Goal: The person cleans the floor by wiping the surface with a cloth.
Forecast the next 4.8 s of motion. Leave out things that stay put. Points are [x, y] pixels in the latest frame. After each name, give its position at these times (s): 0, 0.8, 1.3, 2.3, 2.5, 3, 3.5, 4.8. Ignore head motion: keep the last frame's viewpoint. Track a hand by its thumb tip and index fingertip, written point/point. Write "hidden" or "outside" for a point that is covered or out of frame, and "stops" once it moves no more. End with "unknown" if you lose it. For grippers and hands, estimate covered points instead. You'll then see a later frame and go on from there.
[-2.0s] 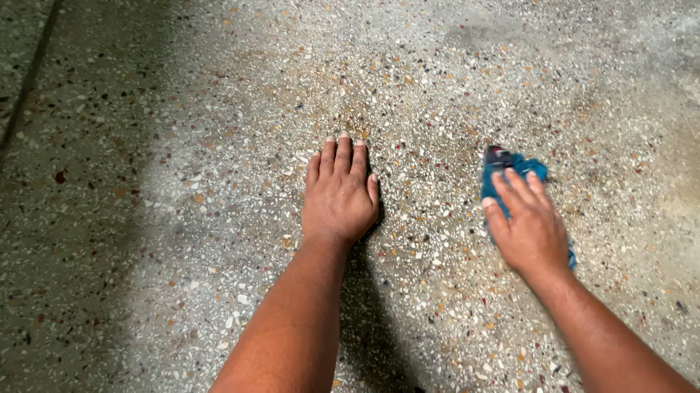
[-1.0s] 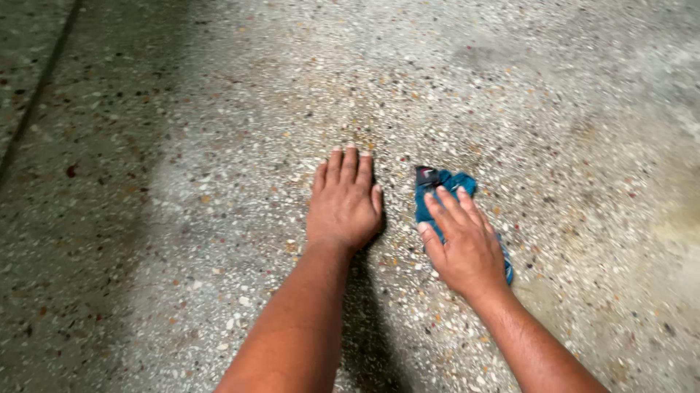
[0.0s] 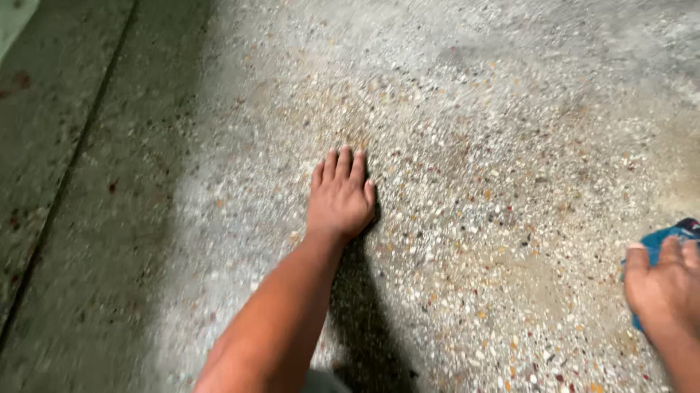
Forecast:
blue cloth: [669, 258] [528, 205] hidden [602, 233] [469, 212] [577, 191] [665, 276] [562, 266]
left hand: [369, 185]/[356, 154] [369, 188]/[354, 156] [370, 188]/[354, 157] [368, 190]/[352, 158] [373, 189]/[356, 157] [368, 188]/[356, 158] [368, 188]/[353, 155] [443, 236]/[422, 197]
right hand: [636, 245]/[674, 245] [494, 219]/[501, 193] unknown

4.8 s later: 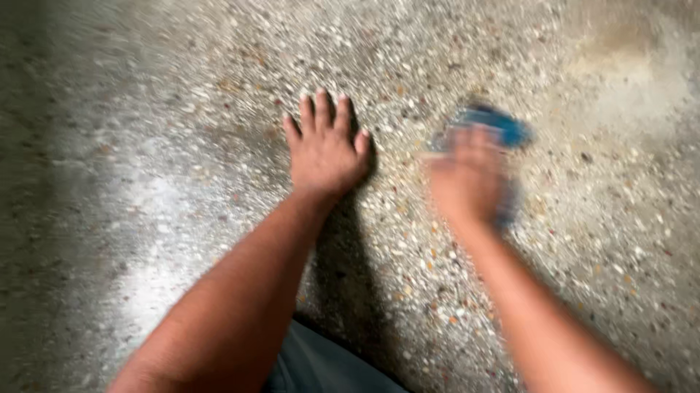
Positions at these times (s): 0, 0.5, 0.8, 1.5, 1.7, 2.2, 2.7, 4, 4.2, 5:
blue cloth: [485, 145] [533, 126] [645, 150] [432, 113] [574, 99] [435, 127] [507, 53] [384, 112] [296, 84] [114, 123]
left hand: [362, 134]/[337, 97] [355, 124]/[350, 89] [360, 122]/[350, 85] [357, 112]/[352, 79] [357, 113]/[353, 80] [354, 106]/[351, 75] [328, 97]/[322, 68] [431, 153]/[417, 93] [340, 107]/[320, 64] [184, 126]/[150, 100]
right hand: [440, 156]/[463, 129] [494, 133]/[508, 114] [599, 148]/[623, 135] [407, 142]/[412, 117] [539, 113]/[553, 94] [386, 158]/[413, 118] [480, 79]/[481, 59] [471, 120]/[461, 111] [444, 120]/[447, 111] [351, 122]/[365, 105]

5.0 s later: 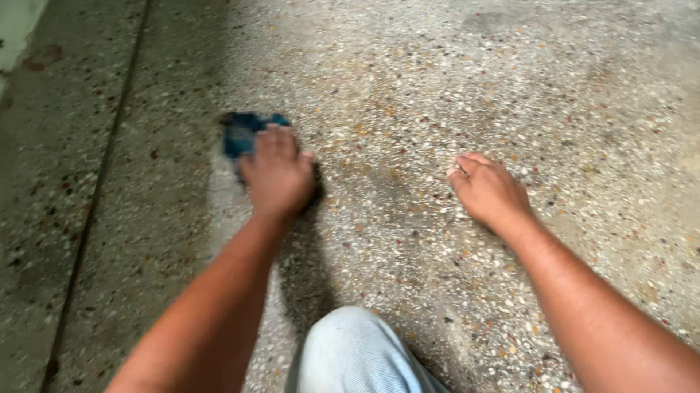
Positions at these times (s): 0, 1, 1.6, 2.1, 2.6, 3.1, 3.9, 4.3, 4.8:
blue cloth: [255, 142] [462, 190] [284, 182] [67, 225] [41, 267] [95, 186] [67, 279] outside [74, 291]
left hand: [308, 153]/[284, 127] [202, 183]/[190, 171] [81, 251]/[64, 233] outside outside outside outside outside outside
right hand: [453, 173]/[464, 158] [416, 197]/[448, 161] [266, 214]/[258, 171] [76, 272]/[56, 254] [30, 319]/[3, 301] [68, 206]/[48, 172] [43, 313]/[30, 273] outside [66, 330]/[39, 299]

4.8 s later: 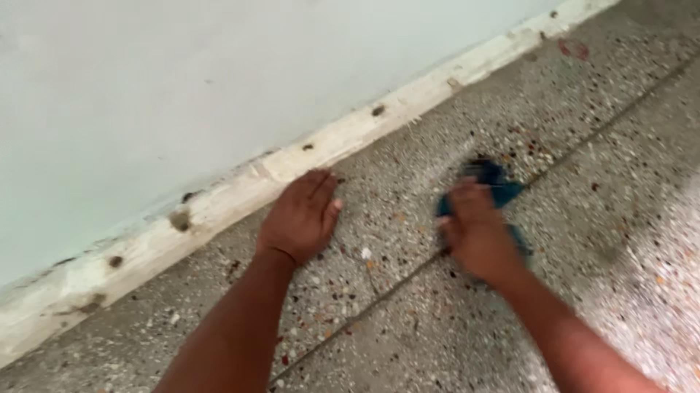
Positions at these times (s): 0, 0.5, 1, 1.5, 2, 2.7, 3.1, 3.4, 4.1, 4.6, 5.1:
blue cloth: [482, 210] [441, 230] [390, 249] [483, 191] [525, 150] [511, 175] [579, 134] [524, 185] [586, 159] [503, 225] [559, 216]
left hand: [338, 200]/[330, 175] [339, 200]/[337, 180] [335, 200]/[335, 178] [372, 190]/[371, 169] [521, 120]/[504, 106] [533, 108]/[512, 96] [542, 119]/[521, 103] [541, 123]/[524, 108] [541, 121]/[524, 117] [537, 119]/[519, 117] [536, 127]/[513, 126]
right hand: [446, 220]/[455, 188] [418, 245]/[419, 211] [368, 283]/[367, 241] [460, 194]/[466, 167] [503, 151]/[508, 126] [485, 187]/[485, 164] [552, 124]/[566, 103] [488, 197]/[507, 165] [551, 152]/[577, 131] [480, 257]/[476, 215] [521, 240]/[532, 204]

